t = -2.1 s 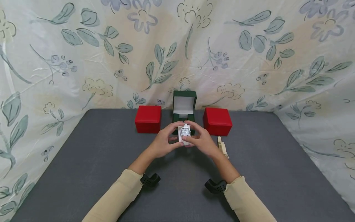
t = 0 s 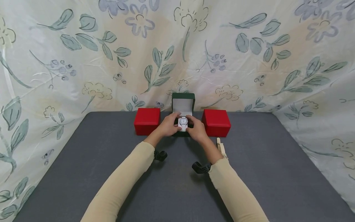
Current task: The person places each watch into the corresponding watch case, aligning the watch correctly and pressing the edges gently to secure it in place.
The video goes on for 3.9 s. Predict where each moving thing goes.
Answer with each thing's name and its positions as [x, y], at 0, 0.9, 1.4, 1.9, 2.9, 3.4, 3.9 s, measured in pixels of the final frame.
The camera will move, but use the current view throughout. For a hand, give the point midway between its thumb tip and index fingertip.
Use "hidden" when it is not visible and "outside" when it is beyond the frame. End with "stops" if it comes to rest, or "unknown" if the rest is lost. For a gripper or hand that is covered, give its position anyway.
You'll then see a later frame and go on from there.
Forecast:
green watch box: [183, 113] [183, 116] [183, 116] [183, 117] [183, 122] stops
left hand: [183, 121] [174, 100] [175, 95] [176, 102] [177, 111] [175, 124] [175, 120]
right hand: [187, 122] [189, 126] [192, 127] [192, 123] [197, 116] [194, 124] [197, 119]

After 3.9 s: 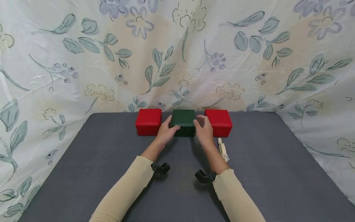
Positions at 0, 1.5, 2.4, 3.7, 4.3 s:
red watch box: [219, 123] [217, 123] [219, 122] [219, 116] [219, 115]
left hand: [176, 120] [211, 124] [213, 118] [221, 125] [222, 123]
right hand: [197, 118] [234, 120] [230, 126] stops

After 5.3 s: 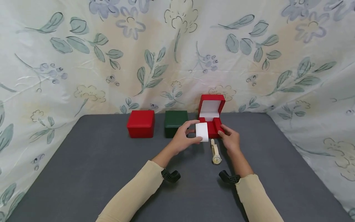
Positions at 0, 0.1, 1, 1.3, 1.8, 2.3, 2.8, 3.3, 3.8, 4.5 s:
white watch cushion: [202, 132] [199, 132] [196, 142] [196, 143] [197, 145] [198, 148] [198, 151] [197, 155] [192, 145] [185, 132]
cream and gold watch: [216, 156] [216, 156] [216, 156] [216, 156] [216, 155] [215, 146] [213, 145] [207, 142] [197, 135] [192, 129]
left hand: [202, 130] [199, 130] [196, 141] [196, 141] [198, 143] [198, 146] [199, 149] [199, 153] [193, 143] [187, 130]
right hand: [222, 128] [222, 128] [227, 123] [219, 141] [215, 153] [214, 148] [212, 145] [207, 144] [201, 133] [199, 134]

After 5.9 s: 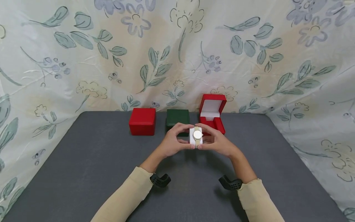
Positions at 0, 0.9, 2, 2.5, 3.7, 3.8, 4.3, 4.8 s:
white watch cushion: [195, 137] [205, 130] [216, 124] [214, 123] stops
cream and gold watch: [197, 135] [206, 128] [217, 122] [215, 122] stops
left hand: [195, 136] [205, 130] [217, 121] [214, 122] [208, 104] [207, 99] [208, 96] [206, 103]
right hand: [198, 136] [208, 129] [220, 116] [220, 121] [219, 124] stops

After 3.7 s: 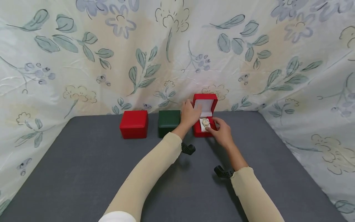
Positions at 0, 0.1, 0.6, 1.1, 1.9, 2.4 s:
left hand: [198, 103] [197, 98] [199, 95] [198, 102] [199, 110] [200, 125]
right hand: [211, 123] [211, 125] [213, 126] [213, 124] [222, 115] [220, 122]

